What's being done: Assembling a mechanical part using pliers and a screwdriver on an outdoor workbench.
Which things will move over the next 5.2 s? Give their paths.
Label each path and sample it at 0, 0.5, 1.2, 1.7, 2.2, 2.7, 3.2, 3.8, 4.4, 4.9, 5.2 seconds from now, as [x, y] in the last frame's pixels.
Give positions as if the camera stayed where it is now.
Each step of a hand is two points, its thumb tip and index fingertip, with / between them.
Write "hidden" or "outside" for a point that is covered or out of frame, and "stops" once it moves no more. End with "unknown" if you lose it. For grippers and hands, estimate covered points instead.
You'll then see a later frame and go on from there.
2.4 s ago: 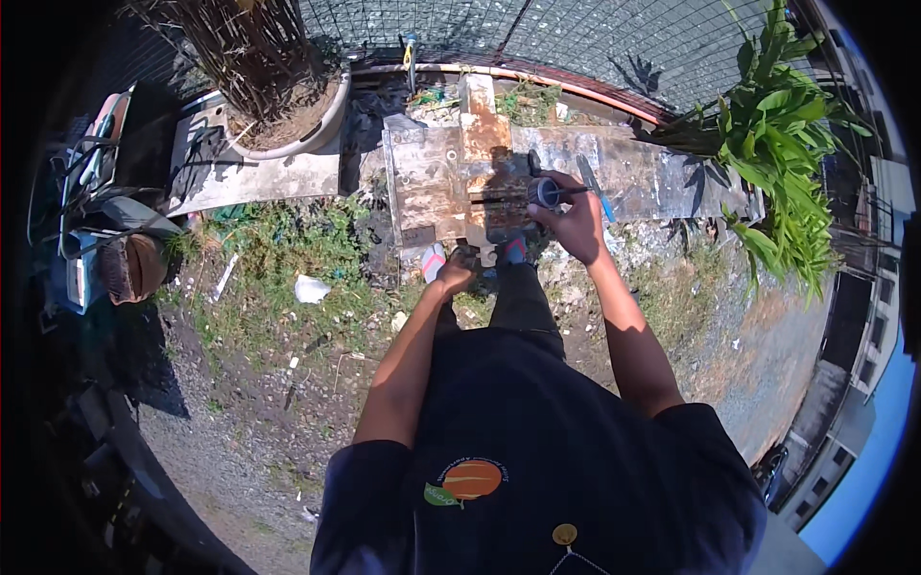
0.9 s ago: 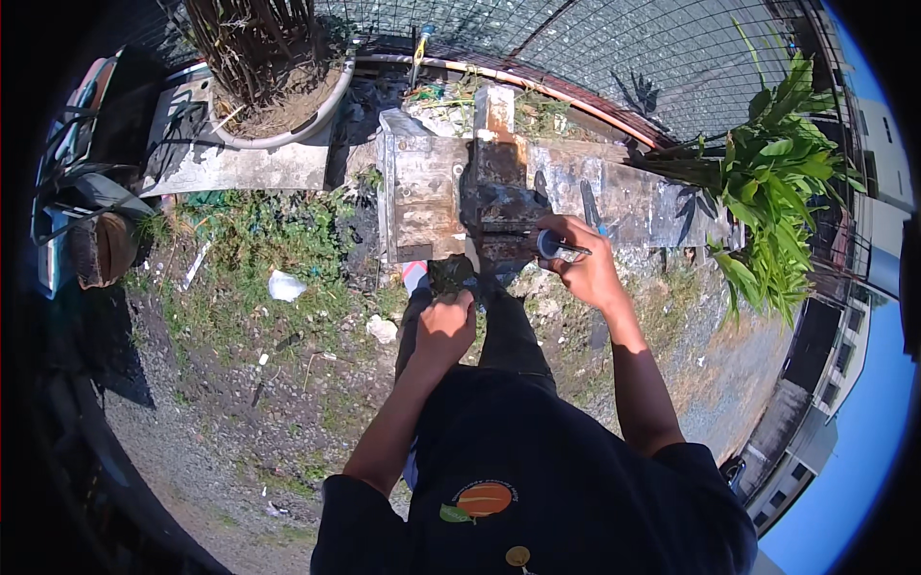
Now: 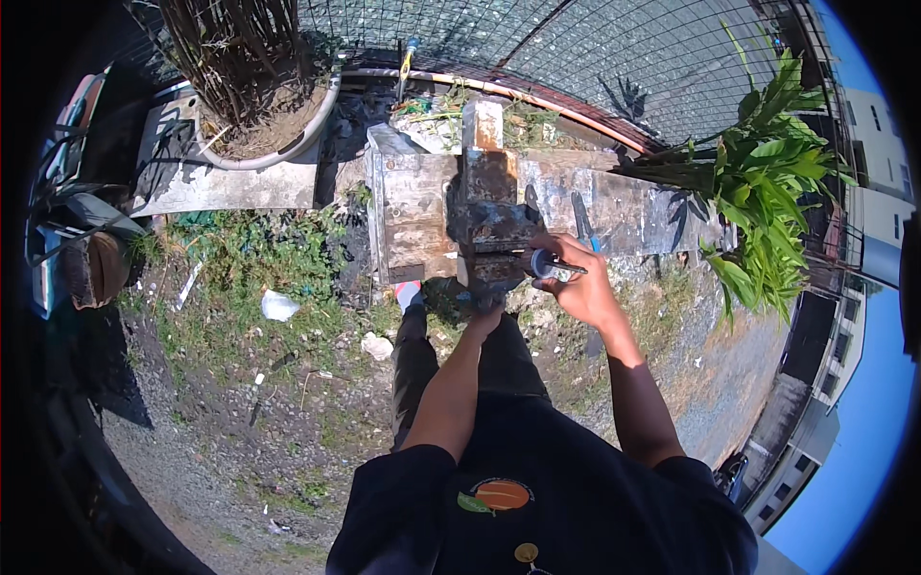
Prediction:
metal vise handle rod: [473, 301] [470, 297] [524, 305] [526, 298] [518, 298] [514, 298] [507, 299] [499, 304] [454, 298] [479, 295] [466, 291]
left hand: [498, 301]/[493, 287] [442, 305]/[436, 293] [561, 334]/[552, 329] [567, 307]/[562, 299] [563, 308]/[563, 292] [559, 305]/[558, 292] [562, 309]/[558, 305] [562, 304]/[550, 313] [429, 303]/[424, 308] [457, 286]/[460, 285] [431, 285]/[436, 285]

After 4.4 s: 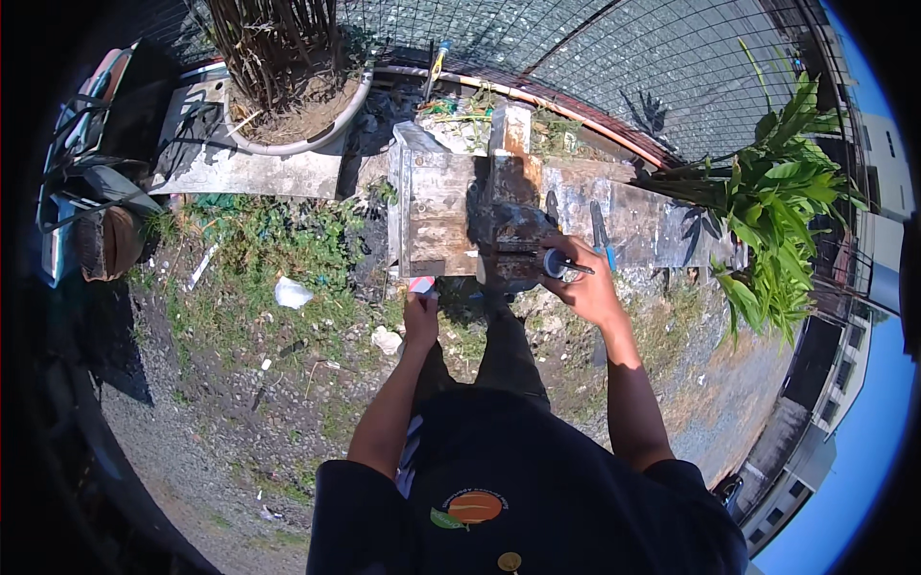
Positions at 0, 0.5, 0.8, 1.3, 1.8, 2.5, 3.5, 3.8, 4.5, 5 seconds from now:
metal vise handle rod: [462, 298] [485, 296] [471, 293] [510, 304] [523, 299] [535, 306] [503, 292] [507, 291] [520, 296] [520, 296]
left hand: [434, 302]/[429, 307] [462, 285]/[465, 284] [436, 284]/[441, 284] [514, 334]/[523, 337] [573, 293]/[570, 280] [527, 329]/[522, 333] [518, 272]/[516, 245] [523, 269]/[519, 243] [520, 275]/[519, 236] [531, 354]/[519, 351]
right hand: [546, 282]/[545, 248] [554, 281]/[551, 248] [552, 283]/[549, 250] [554, 285]/[548, 247] [553, 286]/[545, 247] [559, 288]/[560, 244] [512, 278]/[515, 277] [512, 281]/[509, 281] [556, 281]/[563, 279] [563, 248]/[583, 230]

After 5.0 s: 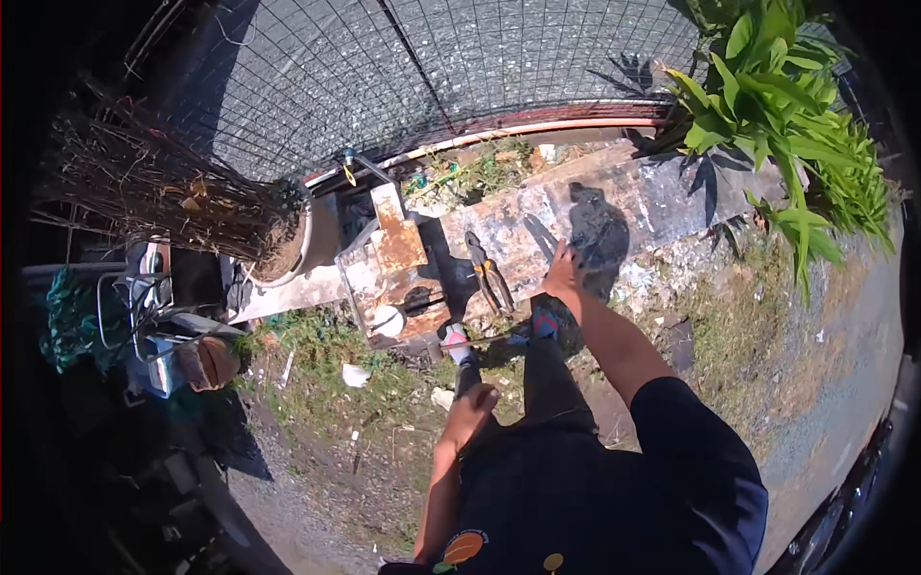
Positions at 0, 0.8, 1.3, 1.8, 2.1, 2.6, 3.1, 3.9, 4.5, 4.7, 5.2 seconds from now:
blue-handled crimping pliers: [547, 240] [454, 403] [390, 410] [380, 388] [387, 387] [384, 390] [393, 395] [405, 389] [406, 390] [405, 409] [411, 389]
yellow-and-black combination pliers: [488, 272] [488, 272] [514, 266] hidden hidden hidden [499, 287] [465, 346] [481, 345] [517, 312] [527, 291]
left hand: [494, 397]/[492, 394] [482, 403]/[480, 379] [465, 430]/[455, 386] [447, 416]/[443, 371] [445, 411]/[442, 371] [430, 399]/[442, 374] [417, 384]/[435, 362] [416, 377]/[435, 357] [432, 391]/[451, 374] [424, 399]/[442, 381] [440, 383]/[456, 366]
right hand: [545, 270]/[561, 242] [508, 337]/[507, 312] [500, 285]/[509, 250] [515, 293]/[518, 270] [513, 286]/[518, 267] [523, 279]/[519, 258] [516, 318]/[518, 307] [475, 352]/[488, 340] [515, 368]/[517, 355] [535, 326]/[541, 317] [548, 308]/[556, 309]

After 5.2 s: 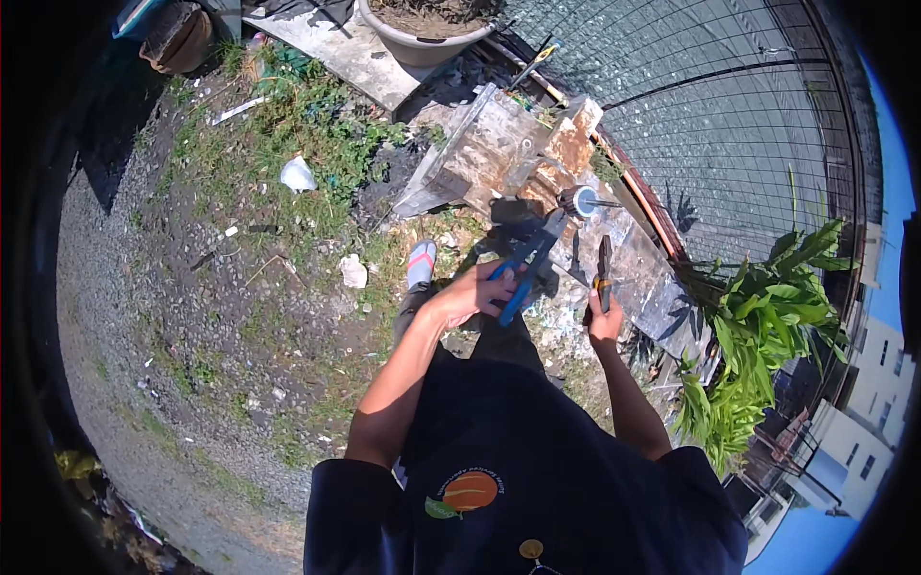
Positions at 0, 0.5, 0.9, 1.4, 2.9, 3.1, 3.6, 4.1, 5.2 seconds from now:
cylindrical metal motor rotor with shaft: [581, 201] [581, 201] [581, 201] [581, 201] [579, 216] [563, 222] [543, 202] [549, 163] [533, 180]
blue-handled crimping pliers: [530, 263] [525, 255] [528, 252] [526, 252] [501, 138] [496, 147] [572, 181] stops
yellow-and-black combination pliers: [603, 275] [581, 276] [580, 264] [588, 273] hidden [583, 249] stops
metal vise handle rod: hidden hidden hidden hidden hidden hidden [507, 266] [496, 251] hidden
left hand: [513, 276]/[524, 273] [513, 265]/[525, 262] [511, 258]/[523, 258] [511, 262]/[522, 262] [488, 179]/[485, 149] [479, 185]/[479, 157] [558, 218]/[567, 197] [591, 171]/[576, 176] [576, 158]/[582, 189]
right hand: [591, 296]/[589, 301] [576, 298]/[580, 299] [570, 281]/[576, 280] [578, 297]/[583, 298] [564, 223]/[587, 200] [559, 260]/[575, 239] [516, 276]/[525, 270] [481, 305]/[486, 292] [627, 259]/[594, 246]

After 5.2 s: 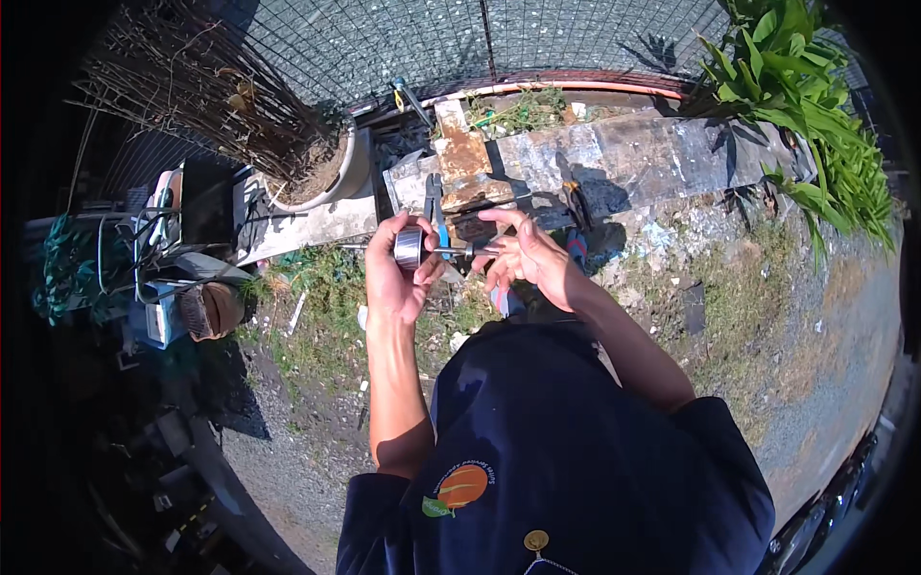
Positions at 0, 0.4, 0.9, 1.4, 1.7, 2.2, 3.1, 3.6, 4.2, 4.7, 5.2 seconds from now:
cylindrical metal motor rotor with shaft: [410, 247] [425, 244] [451, 234] [384, 312] [377, 356] [367, 354] [422, 271] [431, 270] [425, 248] [441, 256] [441, 255]
blue-handled crimping pliers: [435, 210] [435, 210] [435, 210] [435, 210] [420, 200] [338, 279] [453, 285] [443, 279] [490, 257] [492, 272] [506, 280]
left hand: [400, 217]/[426, 227] [421, 214]/[441, 221] [427, 205]/[453, 213] [358, 296]/[374, 290] [347, 349]/[360, 340] [342, 342]/[352, 337] [408, 255]/[406, 253] [421, 256]/[412, 260] [417, 237]/[426, 234] [419, 251]/[435, 257] [421, 253]/[438, 255]
right hand: [516, 224]/[488, 241] [527, 242]/[510, 228] [560, 232]/[563, 215] [469, 325]/[459, 309] [425, 246]/[441, 227] [448, 288]/[418, 270] [502, 313]/[498, 296] [501, 299]/[502, 290] [514, 292]/[519, 275] [507, 304]/[508, 285] [514, 307]/[514, 290]

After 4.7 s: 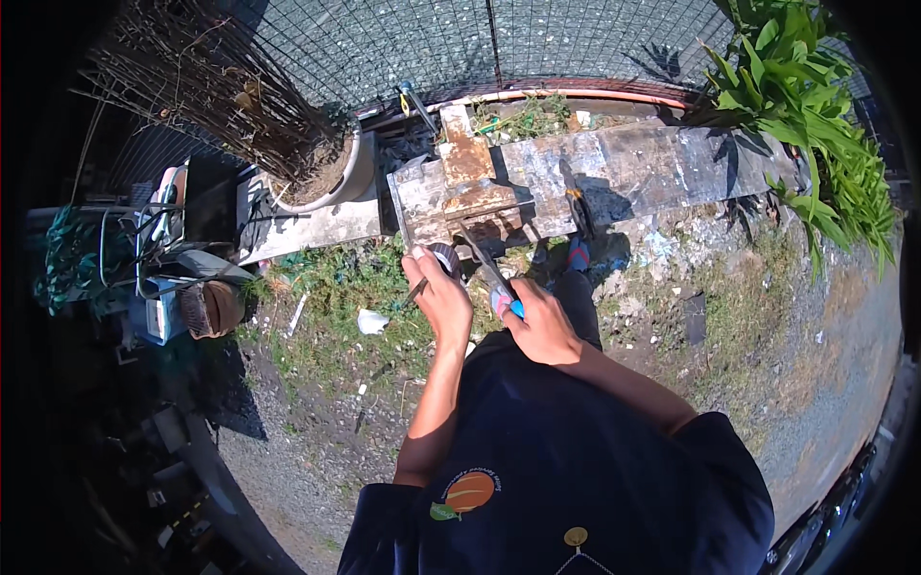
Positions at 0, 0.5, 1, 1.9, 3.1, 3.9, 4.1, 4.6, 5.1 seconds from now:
cylindrical metal motor rotor with shaft: [442, 260] [442, 260] [441, 263] [452, 277] [462, 261] [447, 260] [449, 266] [454, 273] [474, 272]
blue-handled crimping pliers: [492, 273] [506, 280] [519, 267] [475, 287] [508, 289] [552, 234] [558, 233] [507, 260] [519, 251]
left hand: [421, 255]/[436, 261] [423, 257]/[439, 260] [416, 251]/[433, 250] [441, 272]/[431, 273] [436, 251]/[457, 255] [427, 241]/[449, 250] [434, 239]/[456, 250] [440, 241]/[466, 259] [454, 238]/[493, 252]
right hand: [507, 310]/[508, 291] [515, 312]/[514, 296] [523, 306]/[525, 285] [519, 308]/[517, 297] [528, 304]/[526, 288] [537, 274]/[539, 257] [527, 261]/[527, 238] [508, 297]/[497, 249] [512, 307]/[506, 252]

